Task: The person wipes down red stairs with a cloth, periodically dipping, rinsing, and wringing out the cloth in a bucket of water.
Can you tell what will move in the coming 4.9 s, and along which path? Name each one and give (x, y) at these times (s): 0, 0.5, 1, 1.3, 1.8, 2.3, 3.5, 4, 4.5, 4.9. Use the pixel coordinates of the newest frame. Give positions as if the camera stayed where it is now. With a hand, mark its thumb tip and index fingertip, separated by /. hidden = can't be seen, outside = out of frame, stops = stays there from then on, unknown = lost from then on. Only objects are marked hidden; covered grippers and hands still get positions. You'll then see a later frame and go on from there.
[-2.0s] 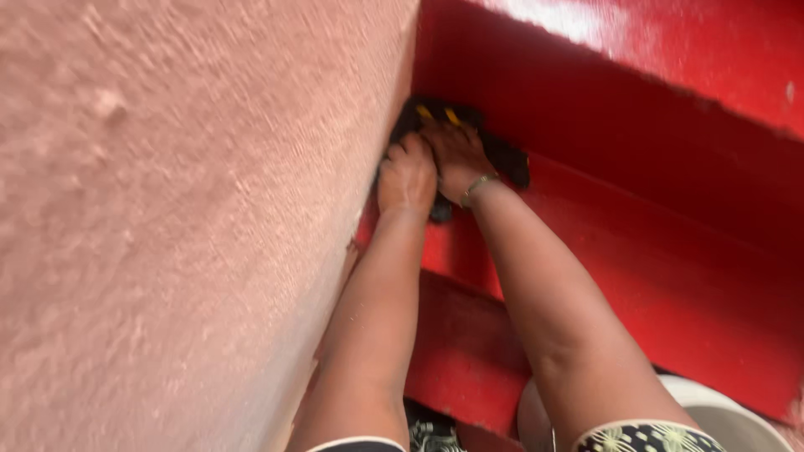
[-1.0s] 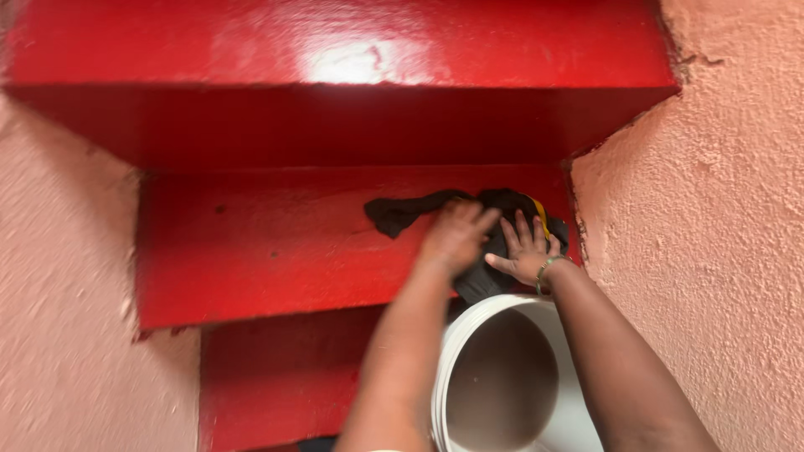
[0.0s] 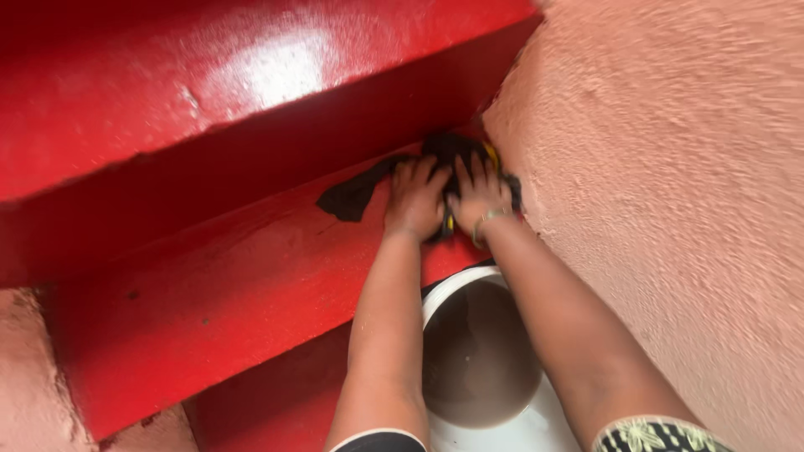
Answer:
black cloth with yellow stripe: (446, 169) (374, 282) (338, 417) (463, 437) (465, 339) hidden (436, 309) (489, 329) (486, 320) (483, 314)
left hand: (442, 197)/(449, 170) (353, 321)/(378, 295) (298, 398)/(307, 378) (401, 390)/(417, 365) (432, 393)/(420, 373) (433, 403)/(428, 375) (425, 391)/(419, 368) (424, 381)/(422, 364) (427, 382)/(424, 360) (446, 372)/(450, 337)
right hand: (446, 197)/(455, 157) (387, 299)/(408, 251) (355, 419)/(346, 383) outside/(490, 385) (491, 336)/(489, 331) (444, 323)/(448, 301) (448, 330)/(458, 314) (505, 307)/(508, 296) (452, 325)/(457, 297) (512, 286)/(501, 283)

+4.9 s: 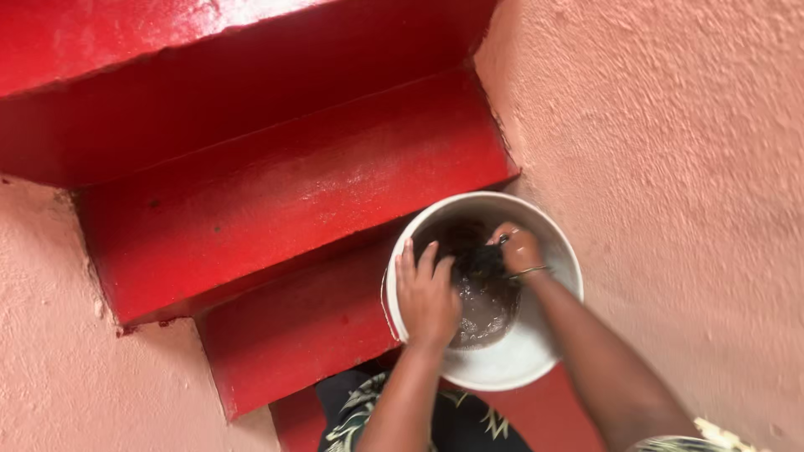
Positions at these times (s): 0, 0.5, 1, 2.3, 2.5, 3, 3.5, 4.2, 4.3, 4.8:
black cloth with yellow stripe: (480, 261) (552, 255) (538, 245) (502, 277) (508, 286) (520, 263) (529, 271) (541, 281) (541, 282) (552, 275)
left hand: (443, 290)/(447, 261) (523, 274)/(498, 250) (566, 289)/(552, 256) (463, 245)/(475, 256) (476, 243)/(483, 253) (536, 275)/(529, 261) (546, 286)/(532, 267) (574, 288)/(563, 277) (567, 287)/(552, 268) (557, 274)/(567, 274)
right hand: (506, 235)/(496, 234) (612, 239)/(597, 225) (562, 235)/(559, 210) (542, 294)/(522, 288) (549, 299)/(540, 287) (533, 222)/(501, 201) (502, 249)/(485, 236) (507, 255)/(497, 256) (505, 250)/(497, 251) (599, 197)/(533, 183)

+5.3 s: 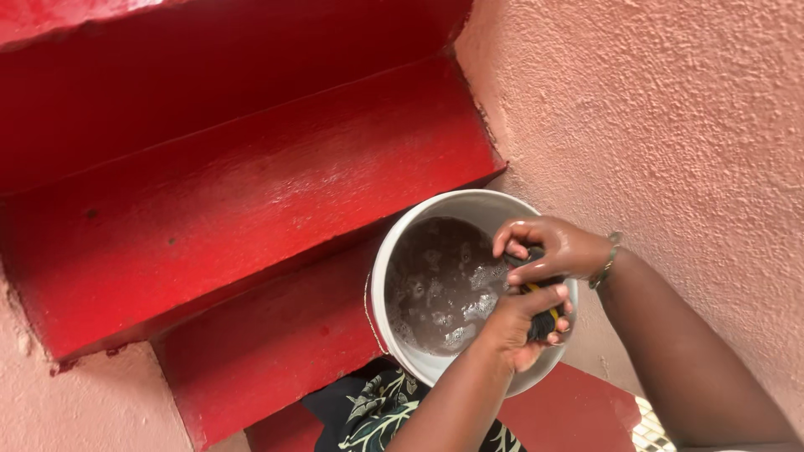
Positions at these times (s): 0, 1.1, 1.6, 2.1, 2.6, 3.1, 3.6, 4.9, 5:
black cloth with yellow stripe: (538, 289) (491, 292) (472, 291) (455, 290) (316, 217) (402, 222) (379, 241) hidden hidden
left hand: (559, 288)/(555, 285) (511, 287)/(489, 268) (500, 275)/(495, 264) (473, 303)/(450, 271) (314, 188)/(324, 198) (322, 224)/(312, 163) (325, 220)/(357, 192) unknown
right hand: (516, 283)/(497, 256) (458, 259)/(446, 249) (464, 247)/(459, 252) (450, 247)/(442, 257) (415, 241)/(396, 230) (399, 256)/(400, 215) (416, 282)/(366, 237) (69, 277)/(17, 129) unknown

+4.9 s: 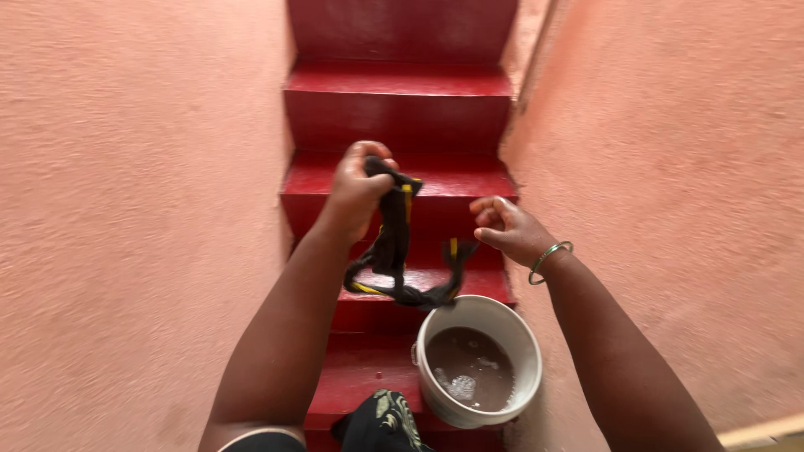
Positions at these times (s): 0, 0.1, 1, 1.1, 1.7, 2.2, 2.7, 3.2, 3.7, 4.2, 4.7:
black cloth with yellow stripe: (396, 251) (380, 242) (382, 230) (394, 207) (392, 174) (411, 205) (433, 226) (434, 238) (418, 243) (348, 262) (342, 256)
left hand: (387, 181)/(382, 155) (388, 183)/(389, 157) (348, 184)/(343, 177) (350, 181)/(342, 174) (341, 126)/(347, 122) (393, 213)/(388, 210) (429, 233)/(422, 219) (429, 237)/(424, 228) (412, 250)/(402, 237) (347, 267)/(335, 259) (342, 263)/(327, 257)
right hand: (478, 235)/(473, 220) (449, 224)/(443, 198) (413, 177)/(413, 176) (426, 158)/(427, 153) (420, 116)/(417, 112) (451, 213)/(447, 209) (436, 233)/(445, 216) (435, 243)/(443, 231) (422, 248)/(429, 234) (349, 262)/(344, 255) (345, 259)/(342, 248)

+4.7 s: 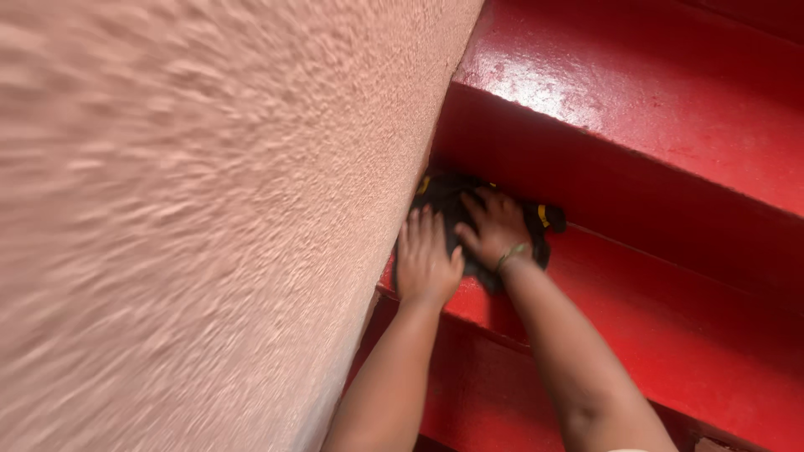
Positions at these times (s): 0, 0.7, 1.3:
black cloth with yellow stripe: (462, 223) (449, 213) (687, 327)
left hand: (457, 248)/(435, 212) (427, 256)/(413, 225) (677, 351)/(686, 309)
right hand: (462, 229)/(466, 198) (426, 216)/(430, 186) (687, 332)/(719, 301)

